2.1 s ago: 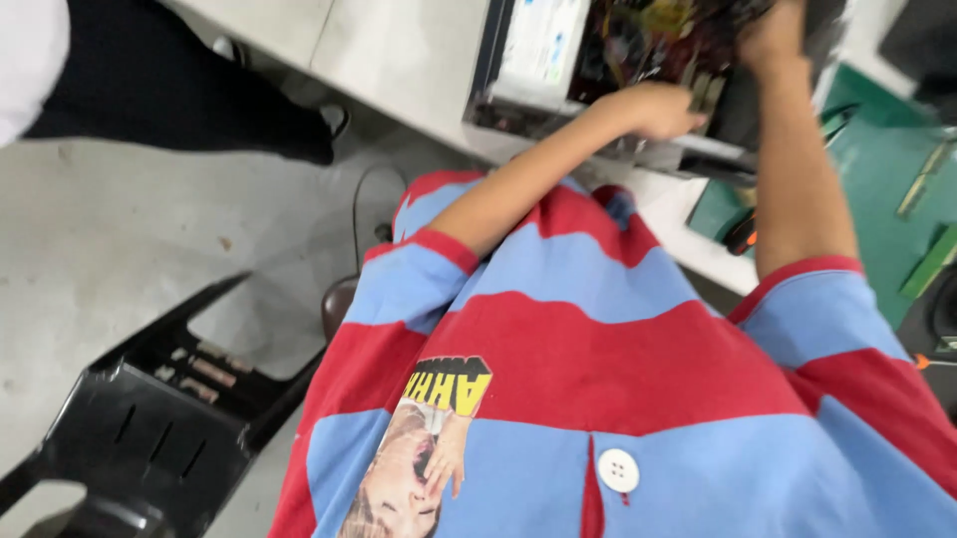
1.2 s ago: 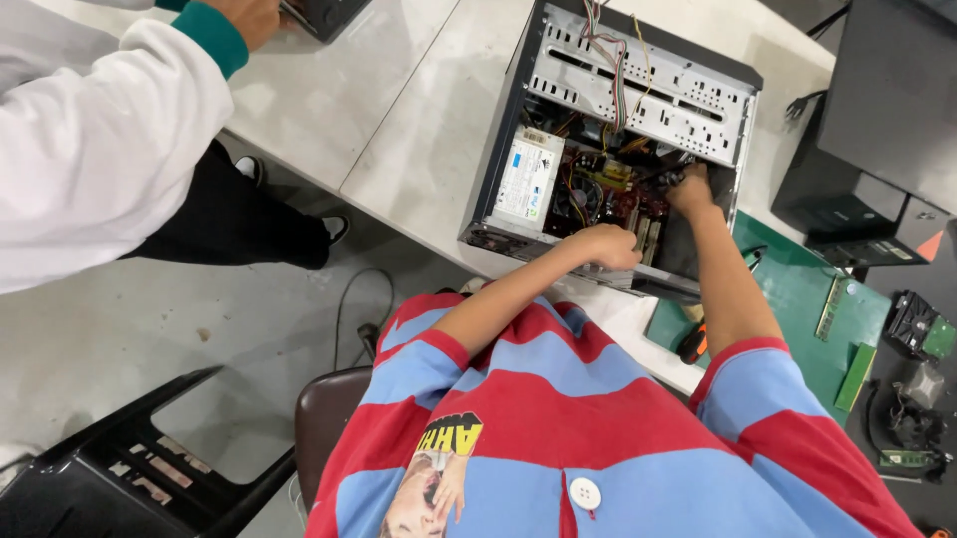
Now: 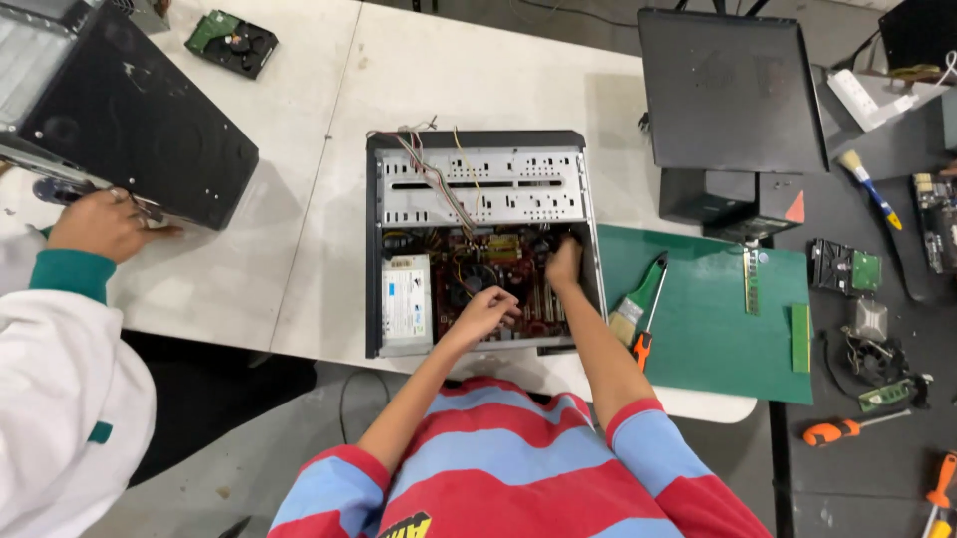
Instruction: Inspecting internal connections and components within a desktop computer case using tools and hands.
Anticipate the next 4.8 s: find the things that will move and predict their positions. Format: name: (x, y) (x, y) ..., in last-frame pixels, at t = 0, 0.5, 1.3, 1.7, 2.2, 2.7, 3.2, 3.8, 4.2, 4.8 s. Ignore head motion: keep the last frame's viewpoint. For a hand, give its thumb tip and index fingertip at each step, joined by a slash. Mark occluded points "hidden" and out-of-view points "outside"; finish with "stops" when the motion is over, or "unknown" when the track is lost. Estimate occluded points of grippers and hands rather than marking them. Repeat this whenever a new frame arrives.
bundle of multicolored front-panel wires: (438, 182) (438, 182) (438, 182) (438, 182) (438, 182) (438, 182) (409, 180) (463, 220) (515, 255) (552, 266)
left hand: (513, 299)/(518, 301) (534, 253)/(528, 219) (518, 270)/(523, 262) (560, 305)/(554, 299) (590, 360)/(571, 346) (466, 199)/(432, 196) (422, 219)/(417, 192) (480, 214)/(487, 201) (513, 226)/(521, 240) (531, 230)/(537, 244)
right hand: (555, 250)/(557, 238) (569, 236)/(561, 235) (596, 371)/(580, 345) (656, 348)/(658, 327) (600, 317)/(602, 299) (594, 330)/(616, 298) (491, 222)/(490, 196) (509, 211)/(470, 203) (637, 284)/(594, 243) (578, 318)/(581, 281)

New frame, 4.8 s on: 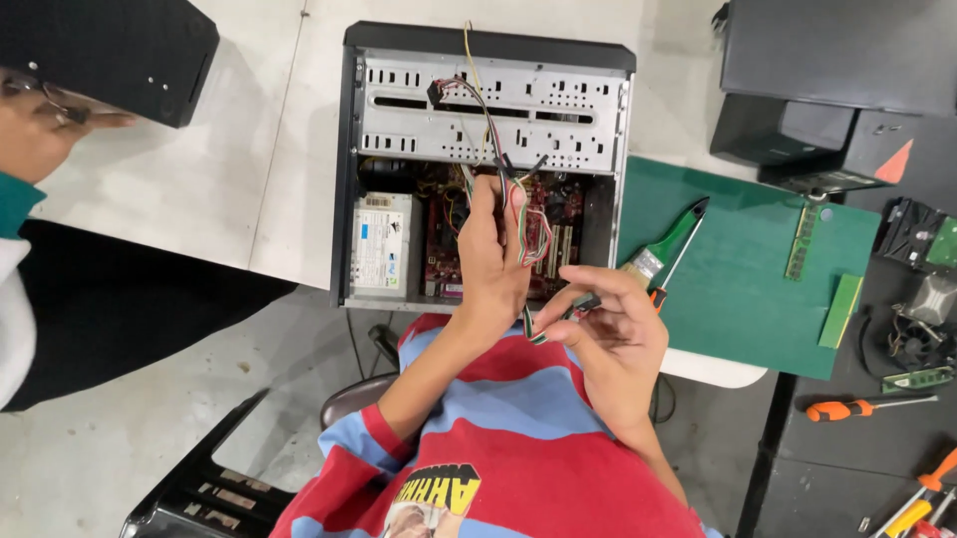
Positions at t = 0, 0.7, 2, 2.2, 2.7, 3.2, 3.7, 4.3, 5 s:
bundle of multicolored front-panel wires: (523, 254) (458, 253) (492, 239) (473, 224) (461, 225) (494, 234) (505, 249) (506, 261) (532, 235)
left hand: (508, 192)/(518, 209) (420, 236)/(428, 224) (508, 247)/(493, 242) (487, 231)/(478, 228) (465, 236)/(461, 236) (489, 251)/(486, 253) (506, 291)/(503, 289) (515, 327)/(519, 288) (479, 310)/(488, 312)
right hand: (547, 326)/(562, 273) (629, 320)/(619, 311) (580, 251)/(582, 238) (573, 252)/(567, 231) (580, 220)/(579, 225) (569, 205)/(586, 201) (590, 201)/(599, 199) (588, 198)/(602, 184) (625, 183)/(647, 160)

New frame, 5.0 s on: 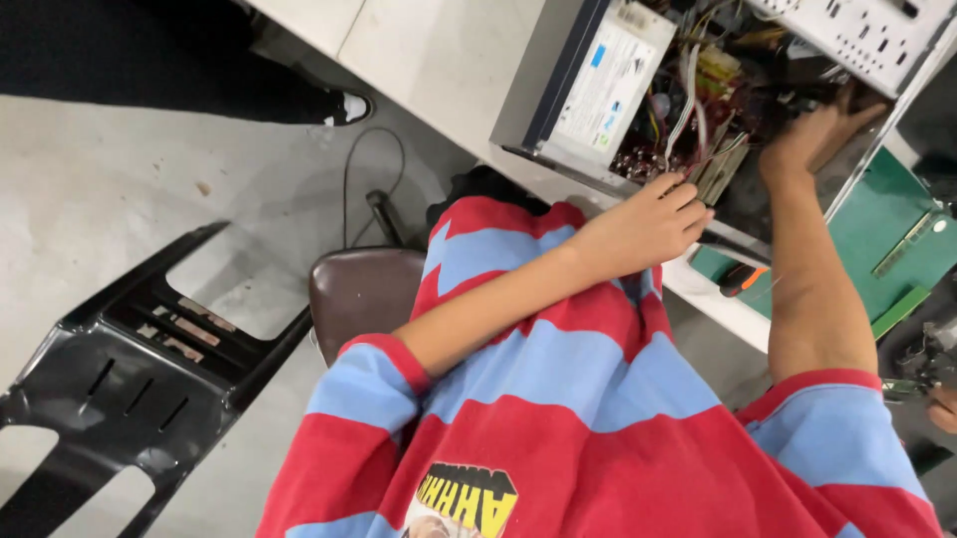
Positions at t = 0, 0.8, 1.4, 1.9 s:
bundle of multicolored front-panel wires: (688, 149) (649, 164) stops
left hand: (677, 220)/(683, 225) (618, 191)/(634, 207) (603, 203)/(639, 218) (601, 207)/(636, 219)
right hand: (775, 125)/(810, 106) (757, 119)/(796, 62) (756, 136)/(795, 84) (847, 92)/(842, 65)

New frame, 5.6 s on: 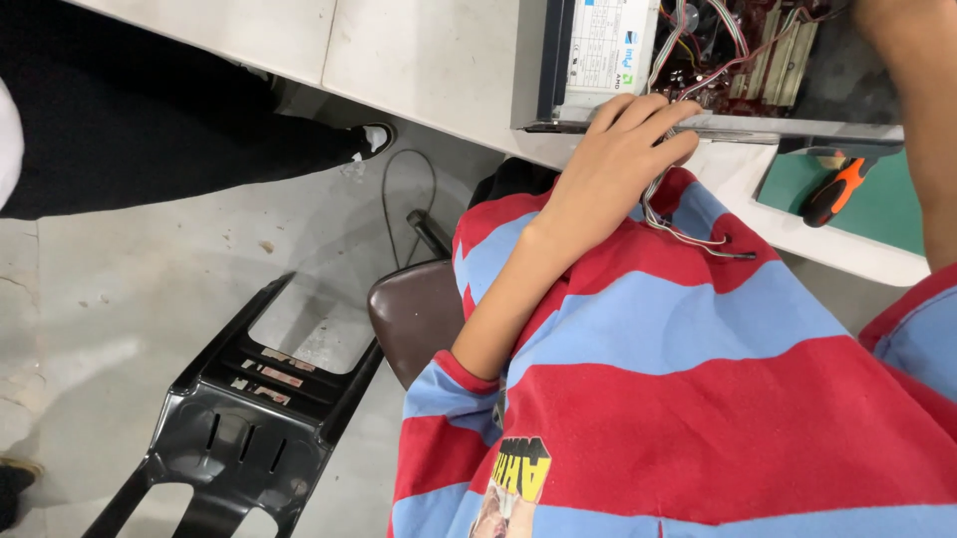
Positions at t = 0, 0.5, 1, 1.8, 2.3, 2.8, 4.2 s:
bundle of multicolored front-panel wires: (680, 105) (671, 105) (665, 118) (657, 117) (649, 118) (719, 105) (852, 90)
left hand: (650, 151)/(677, 156) (626, 155)/(670, 160) (650, 162)/(661, 164) (639, 154)/(691, 155) (647, 163)/(709, 164) (674, 148)/(721, 164) (826, 161)/(821, 145)

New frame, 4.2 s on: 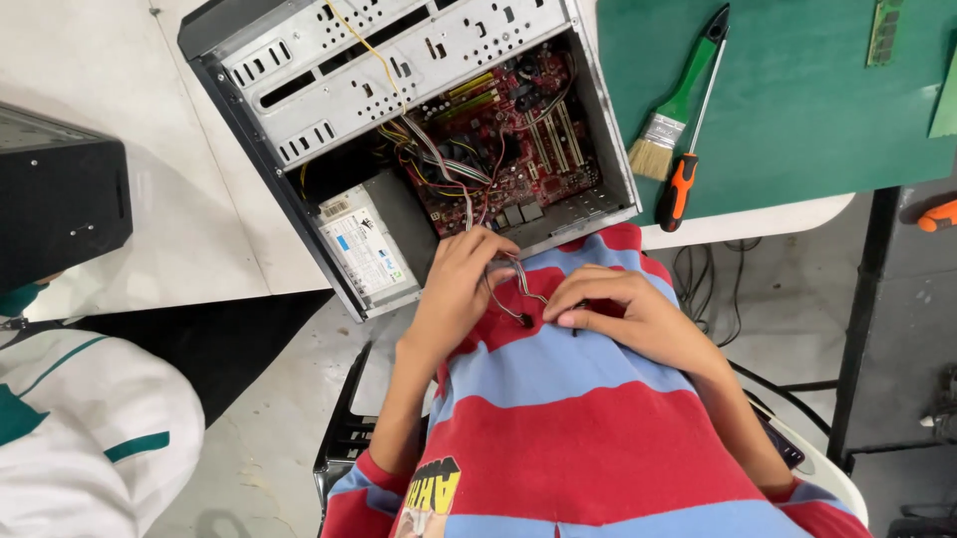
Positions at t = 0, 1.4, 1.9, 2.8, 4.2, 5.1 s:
bundle of multicolored front-panel wires: (486, 239) (469, 187) (462, 210) (492, 194) (519, 210) (527, 215)
left hand: (517, 268)/(515, 253) (363, 305)/(346, 254) (394, 257)/(433, 249) (586, 161)/(593, 151) (610, 143)/(610, 145) (622, 147)/(622, 146)
right hand: (557, 322)/(545, 322) (691, 215)/(685, 213) (528, 313)/(516, 302) (458, 319)/(459, 320) (490, 315)/(487, 318) (493, 310)/(489, 311)

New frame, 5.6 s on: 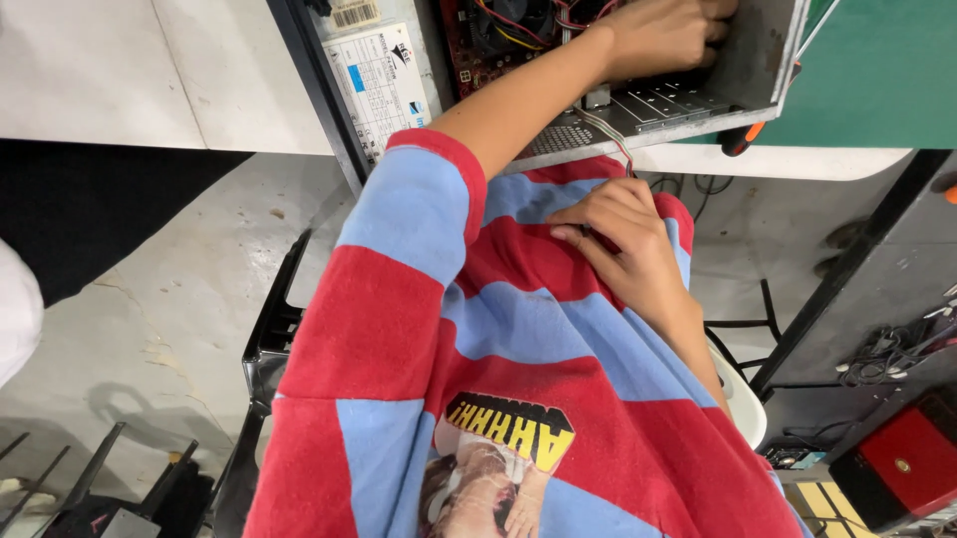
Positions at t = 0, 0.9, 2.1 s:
bundle of multicolored front-panel wires: (588, 108) (574, 57) (545, 42)
left hand: (694, 40)/(687, 48) (664, 61)/(688, 28) (652, 65)/(669, 28)
right hand: (556, 227)/(548, 229) (600, 228)/(586, 223) (744, 119)/(831, 105)

